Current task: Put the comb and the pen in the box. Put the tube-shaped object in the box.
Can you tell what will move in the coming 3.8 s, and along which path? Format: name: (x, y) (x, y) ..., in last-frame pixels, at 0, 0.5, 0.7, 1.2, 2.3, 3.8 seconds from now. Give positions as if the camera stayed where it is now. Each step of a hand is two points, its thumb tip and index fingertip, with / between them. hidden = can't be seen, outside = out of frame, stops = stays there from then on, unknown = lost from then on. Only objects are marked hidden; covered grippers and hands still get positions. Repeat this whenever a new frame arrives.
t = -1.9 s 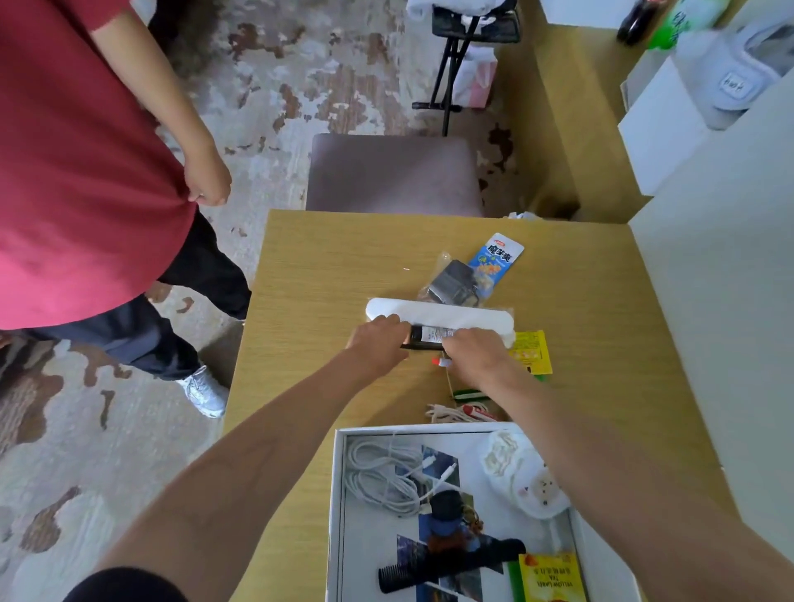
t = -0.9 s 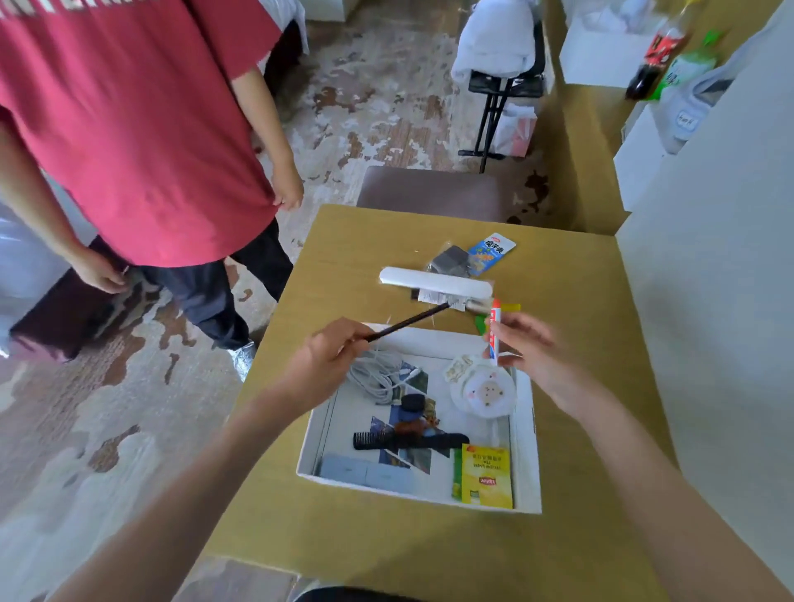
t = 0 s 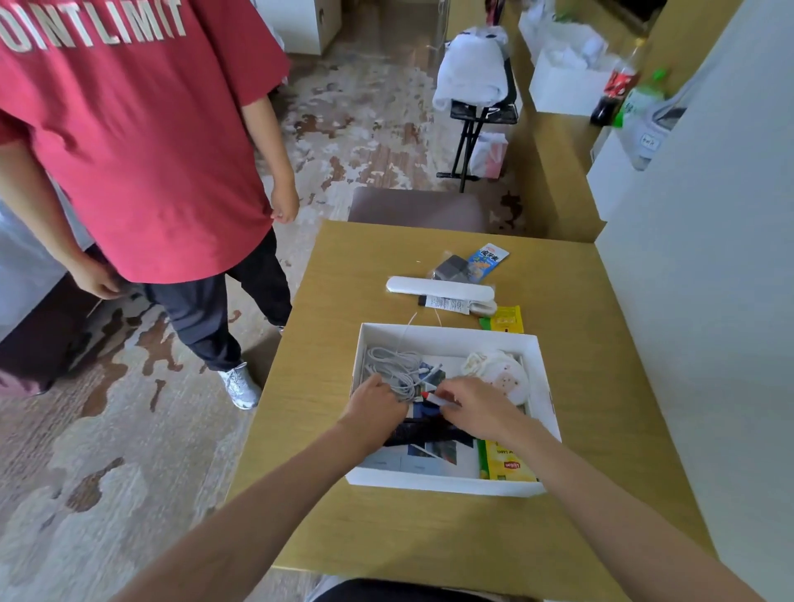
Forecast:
long white packaged case: (440, 289) (440, 289) (440, 289) (445, 291) (433, 288) (345, 351)
small round white case: (484, 308) (484, 308) (484, 308) (478, 310) (507, 306) (381, 407)
left hand: (381, 412)/(391, 407) (399, 337)/(409, 336) (382, 297)/(390, 292) (414, 292)/(423, 275) (432, 292)/(435, 282) (337, 356)/(352, 343)
right hand: (444, 404)/(437, 402) (488, 341)/(483, 343) (499, 312)/(497, 314) (471, 308)/(494, 285) (495, 314)/(504, 298) (400, 397)/(396, 388)

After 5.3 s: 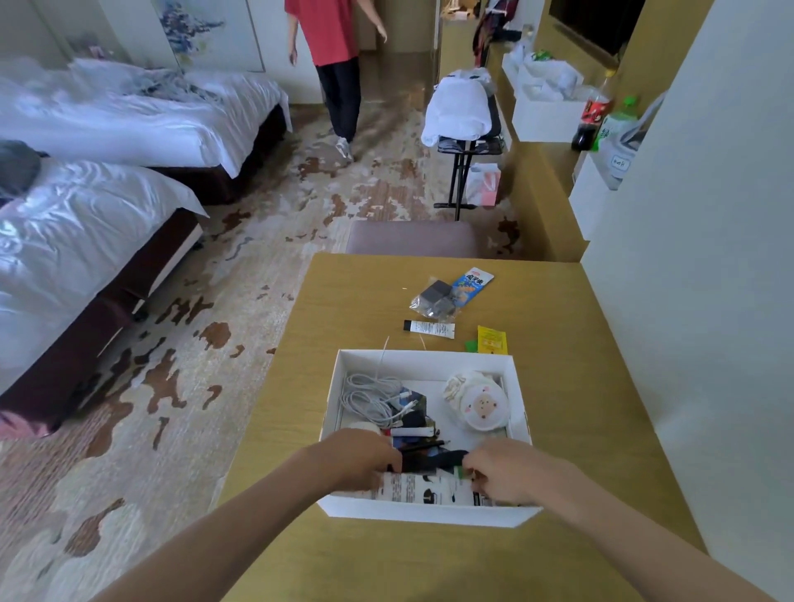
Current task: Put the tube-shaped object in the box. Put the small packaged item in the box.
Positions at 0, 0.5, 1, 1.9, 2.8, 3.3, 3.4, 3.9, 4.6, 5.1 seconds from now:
white tube with black cap: (429, 328) (429, 328) (441, 325) (423, 302) (411, 447) (405, 439) (404, 441) (416, 450) (412, 460) (408, 468)
white charger block: hidden hidden (487, 373) (501, 321) (466, 439) hidden hidden hidden hidden hidden
left hand: (379, 470)/(399, 464) (408, 307)/(423, 309) (426, 330)/(437, 315) (414, 310)/(402, 308) (399, 482)/(415, 454) (394, 480)/(406, 449) (395, 479)/(406, 446) (399, 457)/(396, 435) (391, 432)/(389, 435) (389, 304)/(402, 307)
right hand: (481, 477)/(478, 480) (502, 327)/(497, 326) (491, 372)/(484, 369) (499, 327)/(503, 316) (470, 454)/(467, 434) (459, 471)/(443, 474) (462, 471)/(443, 478) (444, 488)/(433, 469) (449, 428)/(446, 421) (506, 324)/(503, 315)

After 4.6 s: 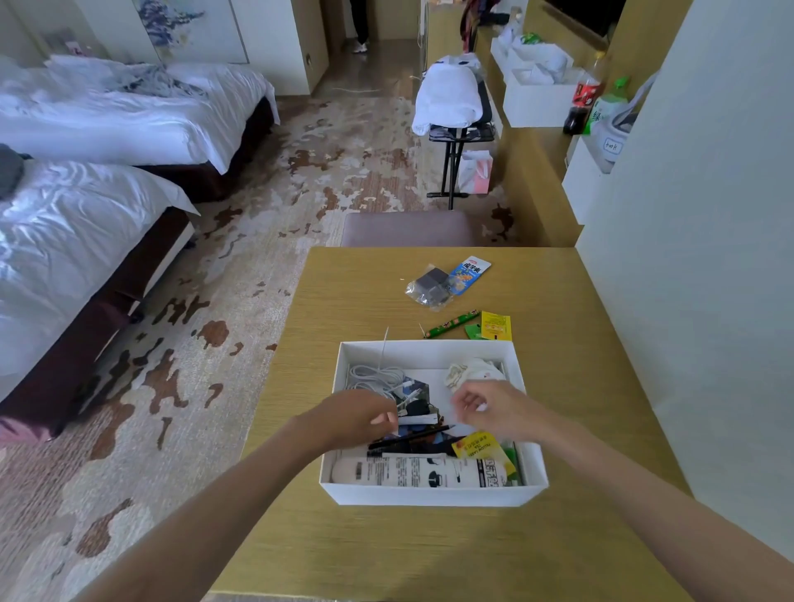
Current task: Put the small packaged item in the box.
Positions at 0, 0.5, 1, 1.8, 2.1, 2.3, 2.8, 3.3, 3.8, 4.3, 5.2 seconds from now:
green pen-shaped stick: (452, 324) (452, 324) (461, 313) (439, 293) (444, 299) (443, 343) (446, 422) (438, 422) (434, 422) (429, 407) (418, 430)
yellow and green tea packets: (494, 326) (494, 326) (489, 324) (486, 338) (517, 295) (517, 322) (493, 410) (473, 423) (479, 440) (477, 436) (484, 450)
left hand: (395, 421)/(393, 424) (388, 296)/(401, 298) (446, 317)/(443, 310) (427, 306)/(431, 298) (443, 314)/(430, 319) (446, 369)/(431, 370) (436, 462)/(430, 442) (424, 460)/(425, 446) (423, 461)/(424, 451) (429, 416)/(413, 424) (412, 449)/(402, 438)
right hand: (453, 415)/(449, 408) (504, 311)/(501, 302) (475, 320)/(498, 327) (481, 353)/(487, 342) (512, 299)/(514, 287) (511, 330)/(512, 293) (504, 400)/(479, 386) (471, 424)/(461, 405) (488, 442)/(477, 426) (484, 426)/(467, 419) (483, 426)/(461, 424)

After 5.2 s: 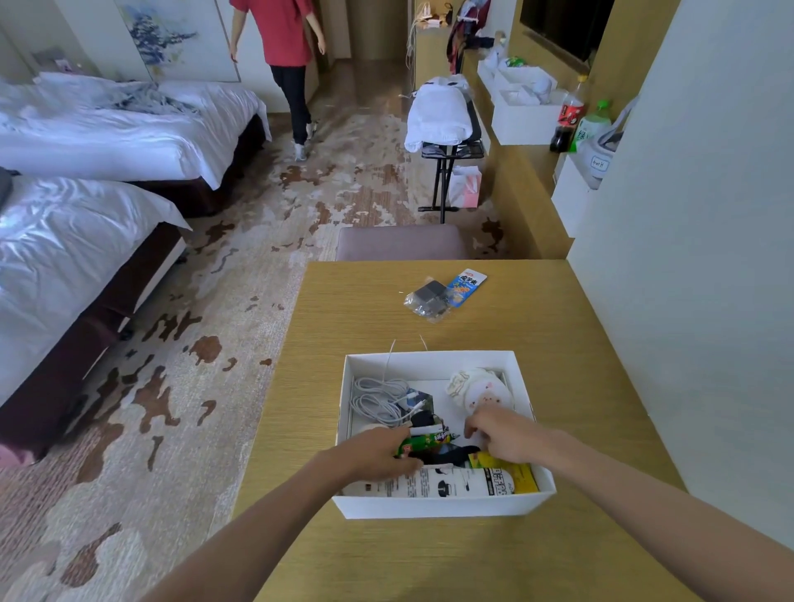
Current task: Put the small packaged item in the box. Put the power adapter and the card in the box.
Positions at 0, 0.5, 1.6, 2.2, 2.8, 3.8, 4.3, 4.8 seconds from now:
green pen-shaped stick: (424, 442) (423, 459) stops
coiled white cable: hidden hidden (437, 391) (464, 358) (484, 320) (376, 392) (395, 386) (382, 393)
black power adapter in clear bag: (429, 298) (429, 298) (429, 298) (434, 297) (409, 340) (308, 404) (331, 384) (459, 409)
left hand: (420, 461)/(409, 450) (403, 427)/(407, 425) (392, 310)/(396, 314) (433, 308)/(436, 292) (423, 338)/(399, 324) (325, 394)/(299, 391) (349, 381)/(325, 368) (457, 389)/(450, 385)
right hand: (488, 436)/(466, 435) (458, 434)/(446, 428) (442, 380)/(445, 375) (466, 355)/(468, 345) (483, 318)/(491, 319) (377, 400)/(379, 390) (386, 379)/(388, 378) (466, 405)/(482, 373)

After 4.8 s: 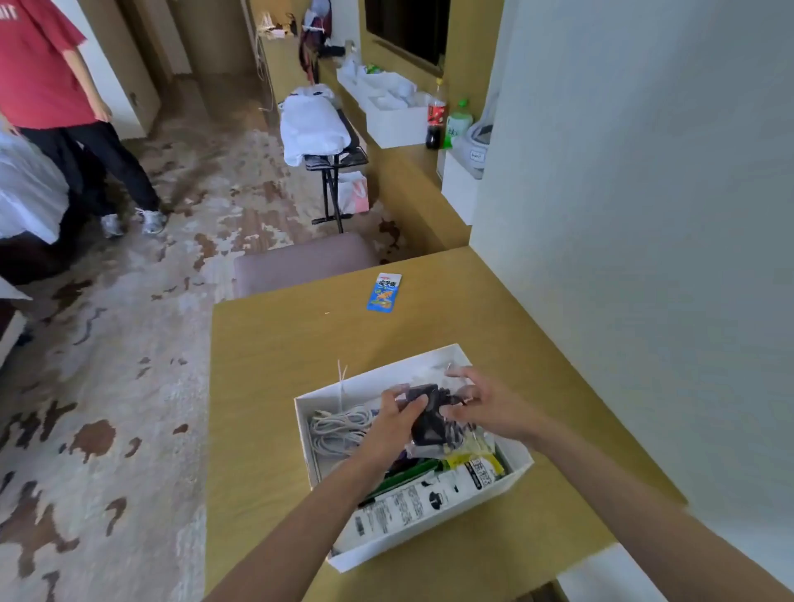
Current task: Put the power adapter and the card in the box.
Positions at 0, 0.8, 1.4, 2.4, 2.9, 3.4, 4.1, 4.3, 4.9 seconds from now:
black power adapter in clear bag: (431, 416) (454, 432) (456, 440) stops
mini red and blue toothpaste tube: (425, 357) (425, 357) (425, 357) (425, 357) (425, 333) (431, 311) (430, 336) (417, 391) hidden
blue and white snack packet: (385, 292) (385, 292) (385, 292) (385, 292) (386, 292) (377, 325) (344, 354) (327, 410) (355, 427)
left hand: (424, 397)/(414, 395) (443, 427)/(428, 405) (431, 467)/(423, 476) (375, 329)/(371, 336) (384, 316)/(383, 301) (385, 326)/(363, 307) (356, 343)/(348, 361) (335, 398)/(330, 412) (354, 423)/(347, 410)
right hand: (440, 411)/(442, 374) (465, 338)/(458, 329) (440, 373)/(429, 370) (427, 334)/(415, 329) (424, 342)/(429, 339) (428, 321)/(436, 319) (429, 350)/(425, 350) (413, 398)/(412, 395) (403, 418)/(398, 424)

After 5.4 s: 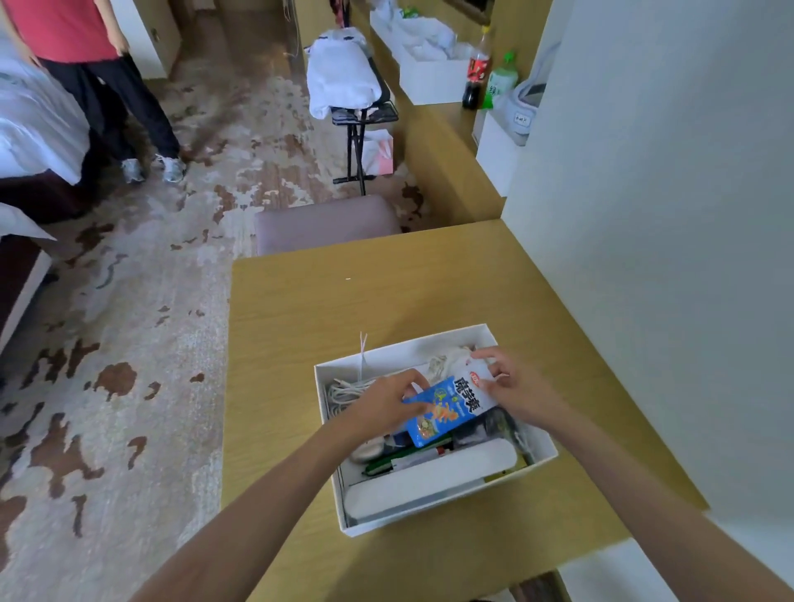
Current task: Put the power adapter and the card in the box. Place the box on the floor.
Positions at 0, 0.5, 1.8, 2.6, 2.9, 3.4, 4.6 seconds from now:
blue and white snack packet: (449, 403) (428, 437) (397, 448) stops
white cardboard box: (428, 427) (428, 427) (429, 422) (274, 491) outside outside hidden
left hand: (430, 404)/(427, 391) (399, 416)/(407, 411) (331, 445)/(332, 436) outside outside unknown
right hand: (474, 378)/(468, 361) (453, 408)/(448, 400) (507, 390)/(511, 407) (341, 400)/(358, 420) (76, 535)/(102, 542) outside unknown

